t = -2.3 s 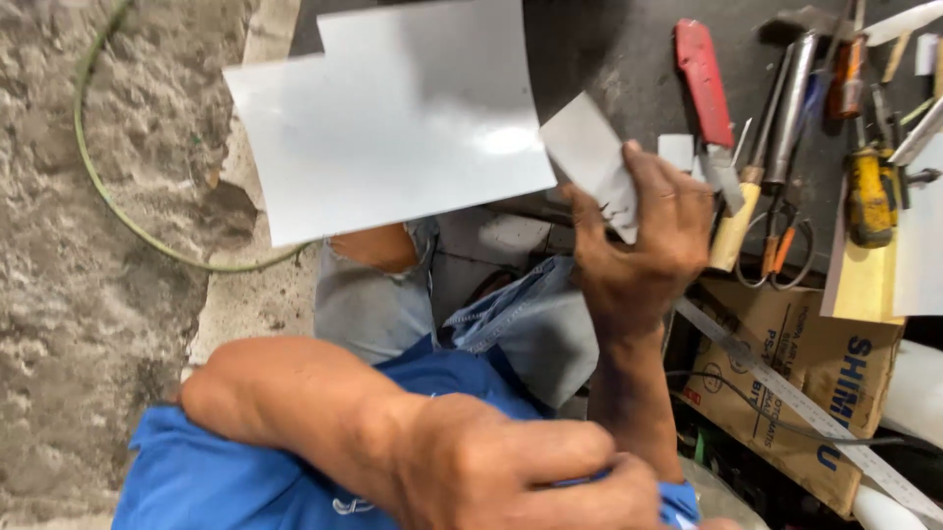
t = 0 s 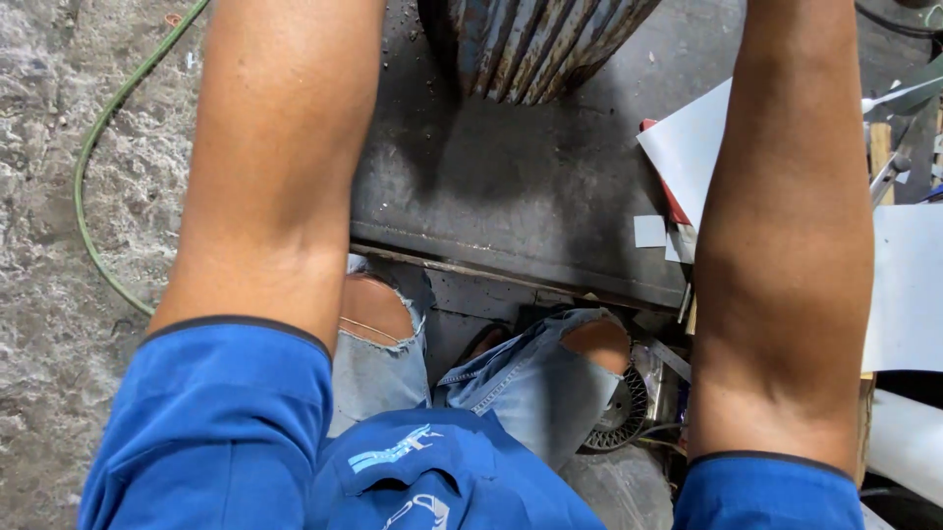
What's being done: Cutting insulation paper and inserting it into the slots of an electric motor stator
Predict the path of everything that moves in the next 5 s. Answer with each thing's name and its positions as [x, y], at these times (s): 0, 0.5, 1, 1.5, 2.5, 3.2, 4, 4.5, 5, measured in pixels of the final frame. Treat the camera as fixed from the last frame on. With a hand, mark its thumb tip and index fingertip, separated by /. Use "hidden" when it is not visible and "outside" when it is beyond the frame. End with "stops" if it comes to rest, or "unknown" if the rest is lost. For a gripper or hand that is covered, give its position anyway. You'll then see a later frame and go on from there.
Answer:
rusty blue ribbed motor stator: [533, 37] [553, 83] [583, 156] [583, 237] [533, 271] stops
narrow white insulation paper strip: hidden hidden [747, 205] [674, 333] [591, 365] [520, 383] [533, 357] [521, 321] [521, 332]

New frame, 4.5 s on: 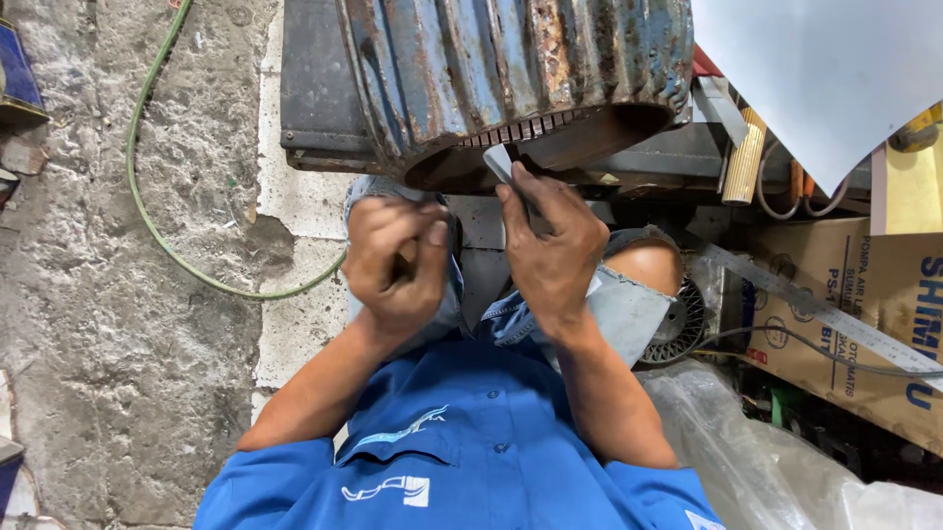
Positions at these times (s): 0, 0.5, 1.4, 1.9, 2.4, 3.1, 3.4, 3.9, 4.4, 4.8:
narrow white insulation paper strip: [519, 191] [520, 205] [514, 210] [505, 207] [496, 197] [507, 257] [516, 251] [503, 203] [498, 184] [498, 186]
left hand: [441, 223]/[434, 209] [425, 197]/[380, 177] [426, 234]/[387, 212] [455, 255]/[479, 212] [466, 244]/[475, 227] [474, 229]/[472, 215] [483, 238]/[488, 203] [479, 235]/[481, 191] [494, 235]/[497, 185] [457, 239]/[467, 220]
right hand: [504, 183]/[511, 171] [491, 181]/[505, 165] [478, 168]/[502, 175] [480, 179]/[487, 173] [475, 202]/[480, 185] [486, 264]/[513, 231] [495, 252]/[515, 235] [494, 197]/[499, 184] [502, 189]/[497, 179] [486, 174]/[492, 159]

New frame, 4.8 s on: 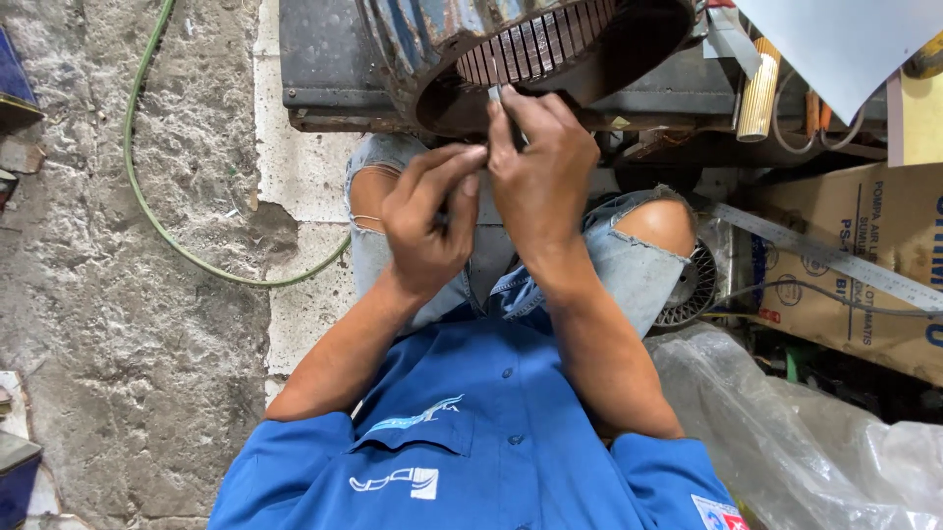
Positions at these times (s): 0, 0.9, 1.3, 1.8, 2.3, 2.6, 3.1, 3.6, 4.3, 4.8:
narrow white insulation paper strip: [507, 118] [507, 134] [504, 127] [503, 140] [503, 131] [495, 103] [500, 104] [496, 86] stops
left hand: [470, 170]/[479, 148] [429, 148]/[398, 123] [426, 149]/[398, 122] [430, 151]/[399, 124] [432, 152]/[398, 122] [435, 151]/[398, 121] [438, 151]/[403, 122] stops
right hand: [494, 104]/[499, 90] [492, 154]/[511, 134] [476, 130]/[494, 114] [479, 145]/[492, 115] [479, 142]/[492, 125] [483, 112]/[488, 105] [489, 112]/[496, 99] [493, 99]/[490, 90] [496, 84]/[501, 83] [500, 86]/[495, 89]

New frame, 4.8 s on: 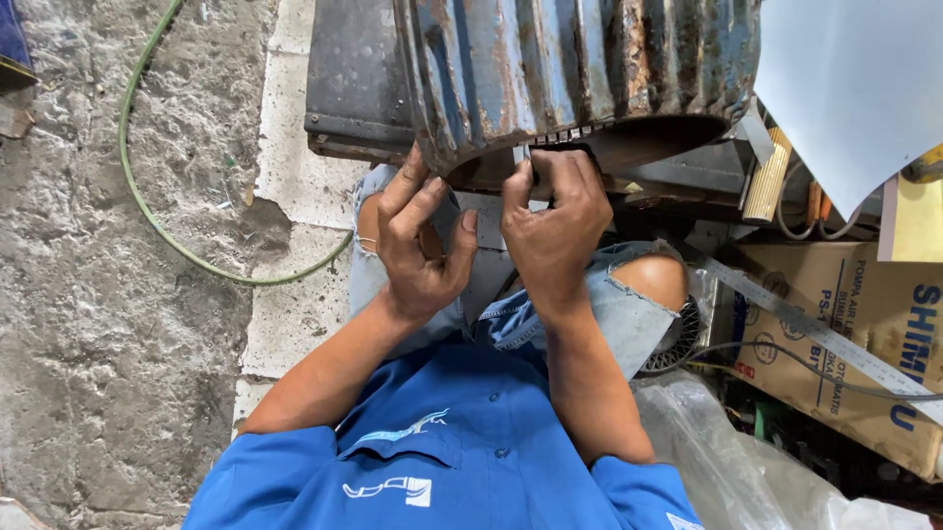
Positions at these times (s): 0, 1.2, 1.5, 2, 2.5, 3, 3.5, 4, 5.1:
narrow white insulation paper strip: [522, 156] [560, 266] [562, 273] [541, 254] [562, 272] [580, 270] stops
left hand: [468, 213]/[440, 186] [595, 308]/[555, 331] [585, 284]/[557, 307] [557, 334]/[519, 344] [582, 286]/[590, 275] [613, 275]/[626, 263] [601, 242]/[605, 230] [600, 245]/[604, 231] [605, 254]/[611, 246]
right hand: [531, 158]/[526, 160] [583, 347]/[580, 349] [605, 346]/[598, 351] [634, 304]/[627, 295] [659, 282]/[641, 258] [630, 263]/[638, 234] [615, 250]/[630, 235] [615, 249]/[626, 235] [617, 259]/[615, 252]

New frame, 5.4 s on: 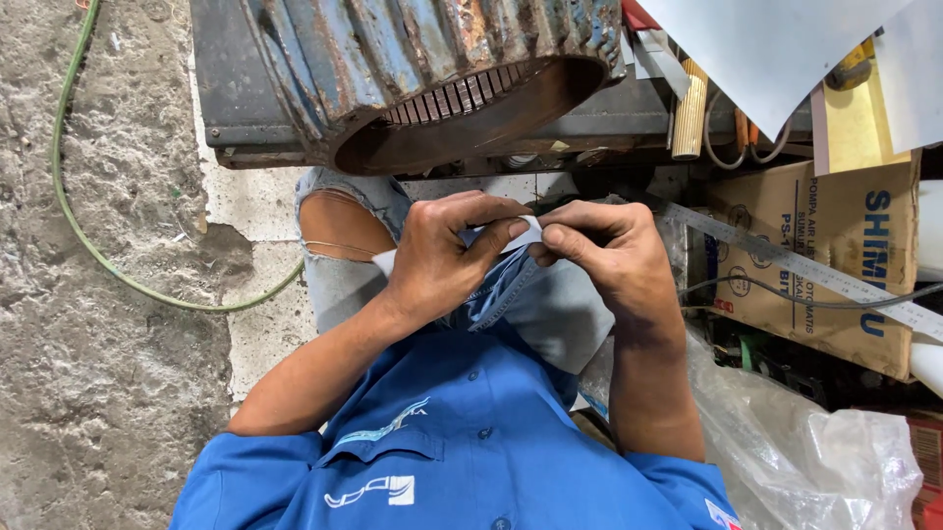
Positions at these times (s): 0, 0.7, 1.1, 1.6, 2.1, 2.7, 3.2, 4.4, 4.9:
narrow white insulation paper strip: [513, 240] [496, 242] [500, 243] [502, 239] [497, 239] [501, 241] [495, 255] [505, 245] [492, 275]
left hand: [521, 222]/[527, 216] [509, 212]/[516, 204] [517, 215]/[518, 203] [518, 210]/[519, 202] [508, 202]/[508, 202] [515, 211]/[517, 201] [519, 229]/[510, 169] [503, 182]/[501, 172] [523, 221]/[520, 198]
right hand: [543, 227]/[536, 226] [518, 223]/[520, 216] [521, 216]/[518, 212] [527, 224]/[525, 217] [520, 211]/[513, 211] [525, 225]/[524, 211] [544, 216]/[542, 215] [557, 214]/[561, 214] [541, 217]/[545, 217]

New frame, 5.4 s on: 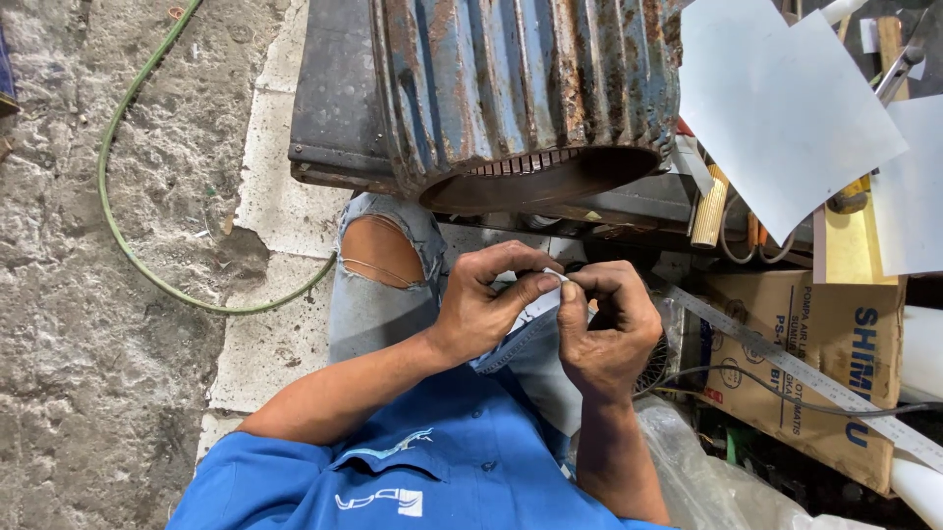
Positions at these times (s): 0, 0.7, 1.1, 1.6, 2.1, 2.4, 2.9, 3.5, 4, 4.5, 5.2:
left hand: [559, 274]/[559, 265] [558, 278]/[560, 267] [554, 288]/[554, 280] [537, 265]/[541, 259] [541, 274]/[548, 264] [544, 275]/[550, 264] [539, 279]/[543, 277] [537, 275]/[544, 274] [554, 282]/[556, 270] [549, 266]/[554, 261] [548, 266]/[551, 262]

